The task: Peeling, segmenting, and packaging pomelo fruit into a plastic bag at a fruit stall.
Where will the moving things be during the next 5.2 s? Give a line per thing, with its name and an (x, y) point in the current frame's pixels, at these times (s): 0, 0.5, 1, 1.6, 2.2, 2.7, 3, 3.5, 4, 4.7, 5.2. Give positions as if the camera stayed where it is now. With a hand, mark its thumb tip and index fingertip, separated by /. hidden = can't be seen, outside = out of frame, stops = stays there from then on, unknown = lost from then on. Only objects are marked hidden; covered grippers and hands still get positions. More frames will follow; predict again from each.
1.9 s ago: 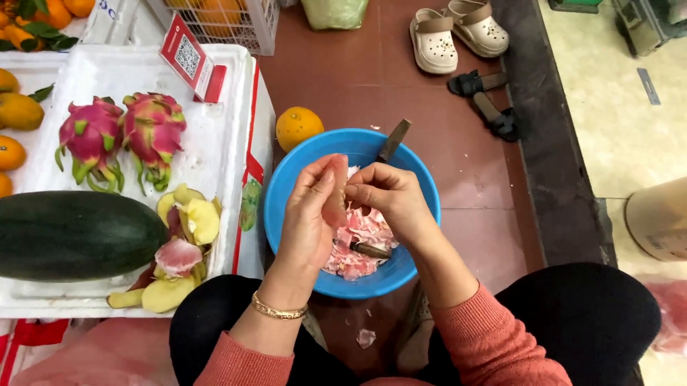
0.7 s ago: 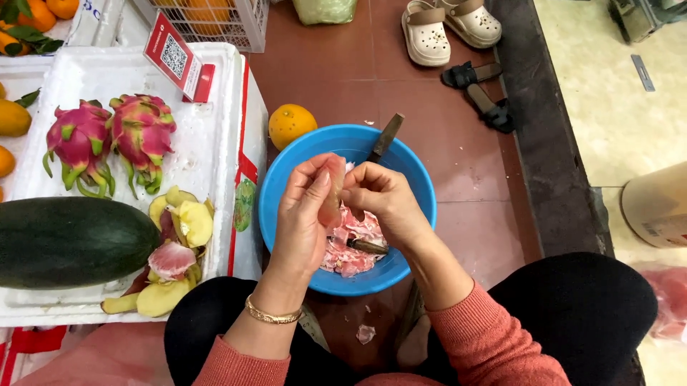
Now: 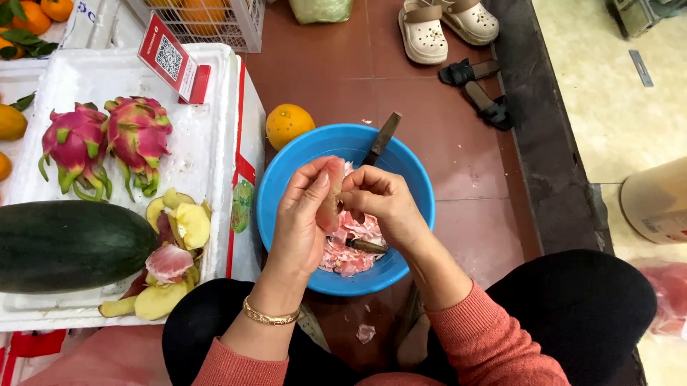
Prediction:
pink pomelo segment: (331, 195) (332, 193) (328, 193) (325, 189) (327, 189) (325, 187) (325, 190) (323, 189) (319, 187) (326, 183) (307, 181)
left hand: (326, 173)/(327, 156) (327, 174)/(326, 155) (319, 172)/(319, 155) (317, 168)/(317, 153) (321, 171)/(320, 152) (317, 168)/(317, 150) (317, 168)/(317, 152) (315, 167)/(318, 152) (311, 166)/(311, 148) (327, 174)/(324, 155) (296, 161)/(305, 147)
right hand: (340, 197)/(340, 191) (340, 198)/(342, 194) (337, 201)/(338, 196) (338, 199)/(338, 197) (333, 200)/(334, 199) (334, 205)/(333, 199) (333, 205)/(334, 201) (333, 205)/(334, 202) (337, 203)/(338, 203) (330, 208)/(333, 205) (378, 200)/(369, 206)

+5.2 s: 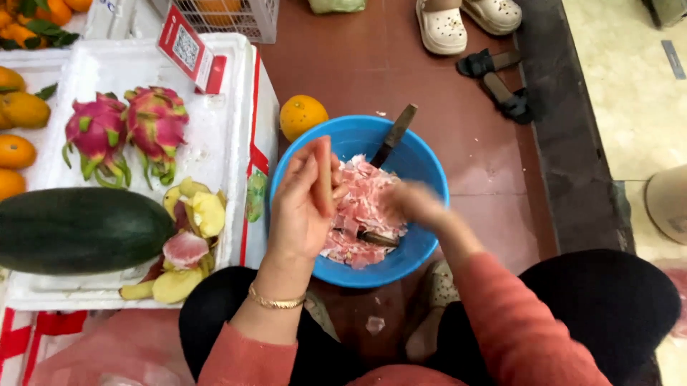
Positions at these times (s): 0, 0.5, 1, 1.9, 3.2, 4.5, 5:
pink pomelo segment: (323, 177) (328, 179) (338, 179) (331, 176) (308, 167) (290, 178) (280, 197)
small dark pointed knife: (375, 238) (375, 238) (375, 238) (375, 238) (375, 238) (356, 238) (387, 222)
left hand: (313, 156)/(322, 142) (311, 160)/(317, 144) (323, 163)/(327, 144) (320, 157)/(322, 139) (302, 158)/(310, 152) (268, 149)/(283, 137) (262, 159)/(260, 205)
right hand: (391, 196)/(382, 202) (335, 202)/(334, 193) (343, 201)/(343, 195) (343, 201)/(346, 195) (387, 202)/(395, 198) (376, 241)/(368, 232) (415, 206)/(416, 192)

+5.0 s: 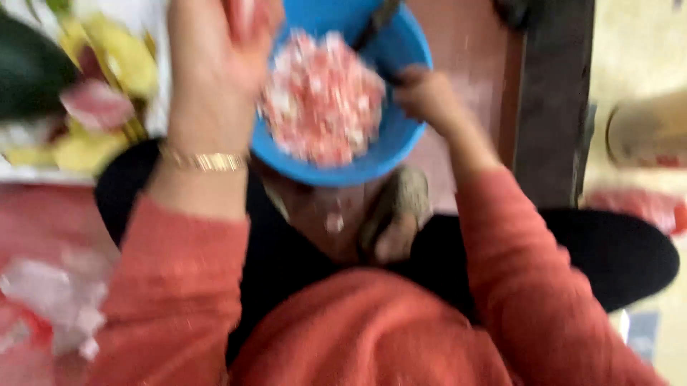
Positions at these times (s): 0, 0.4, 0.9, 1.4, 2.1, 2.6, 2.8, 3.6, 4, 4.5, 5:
pink pomelo segment: (246, 15) (193, 32) (118, 56) (125, 46) (141, 59) (267, 15) (277, 6) (299, 19) (299, 27) (315, 30) (324, 21)
small dark pointed knife: (391, 77) (333, 226) (339, 216) (314, 215) (361, 126) (387, 124) (371, 117) (354, 66) (345, 34) outside (419, 82)
small pale pink pomelo membrane scrap: (334, 223) (339, 210) hidden hidden hidden hidden hidden hidden hidden hidden hidden
right hand: (406, 87)/(410, 71) (331, 228)/(339, 215) (338, 212)/(348, 205) (312, 213)/(320, 207) (358, 139)/(363, 117) (375, 147)/(374, 78) (360, 146)/(360, 90) (344, 125)/(356, 65) (331, 109)/(339, 37) (361, 77)/(345, 30) (394, 132)/(415, 39)

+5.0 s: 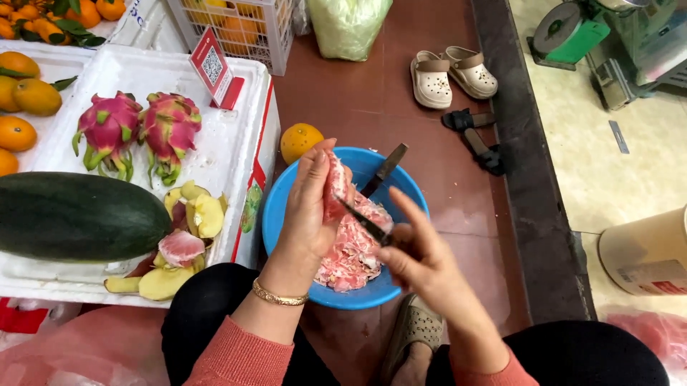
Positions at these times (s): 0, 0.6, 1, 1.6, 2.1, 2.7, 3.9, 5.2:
pink pomelo segment: (336, 187) (335, 191) (339, 195) (355, 202) (343, 196) (345, 196) (358, 220) (354, 230)
small dark pointed knife: (372, 227) (351, 221) (343, 203) (386, 207) (374, 225) (367, 221) (387, 210) (368, 211)
left hand: (321, 152)/(333, 143) (313, 155)/(319, 145) (322, 162)/(326, 152) (347, 168)/(361, 154) (333, 163)/(355, 150) (332, 164)/(353, 153) (359, 187)/(381, 170) (358, 186)/(380, 173)
right hand: (383, 250)/(392, 193) (354, 242)/(359, 197) (341, 225)/(346, 186) (415, 206)/(401, 185) (388, 254)/(401, 192) (369, 245)/(372, 198) (407, 220)/(390, 200) (368, 237)/(372, 191)

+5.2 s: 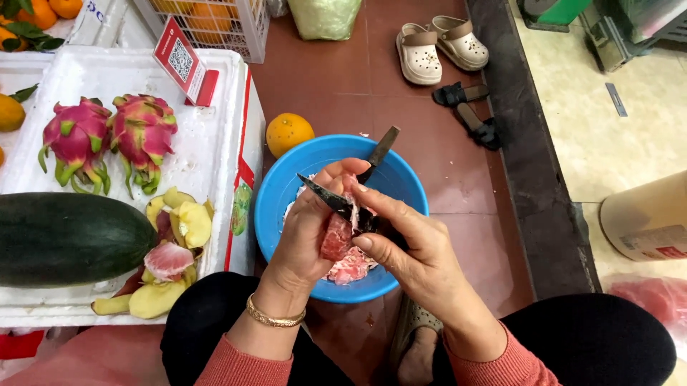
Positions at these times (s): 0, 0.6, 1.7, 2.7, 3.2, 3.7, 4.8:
pink pomelo segment: (339, 227) (341, 232) (339, 231) (315, 218) (322, 188) (319, 190) outside
small dark pointed knife: (349, 210) (381, 221) (349, 212) (457, 189) (355, 250) stops
left hand: (338, 181)/(363, 163) (344, 199)/(375, 184) (336, 186)/(355, 184) (322, 178)/(343, 170) (297, 159)/(316, 149) (283, 158)/(308, 147) unknown
right hand: (353, 236)/(353, 186) (401, 218)/(380, 203) (364, 242)/(357, 197) (474, 193)/(439, 166) (358, 247)/(363, 244) (361, 218)/(357, 212) outside

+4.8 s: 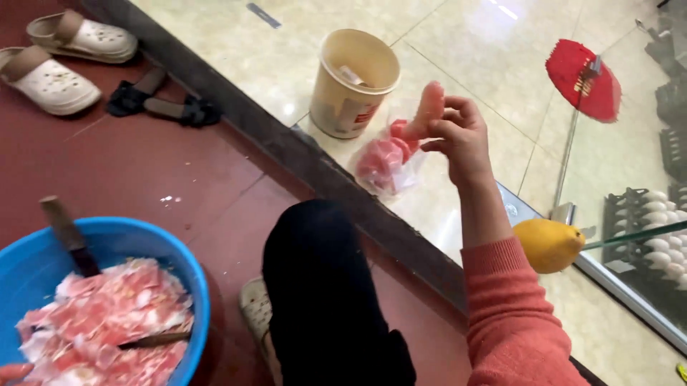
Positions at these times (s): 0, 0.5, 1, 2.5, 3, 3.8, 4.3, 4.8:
pink pomelo segment: (427, 110) (448, 152) (426, 136) (411, 128) (411, 128) hidden hidden hidden
clear plastic bag of pomelo segments: (386, 161) (386, 161) (386, 161) (401, 146) (398, 150) (415, 139) (419, 140) (417, 135)
right hand: (431, 123)/(440, 103) (451, 153)/(455, 142) (440, 132)/(430, 127) (410, 124)/(416, 119) (437, 111)/(441, 114) (455, 105)/(464, 98) (452, 97)/(452, 99) (438, 98)/(437, 85)

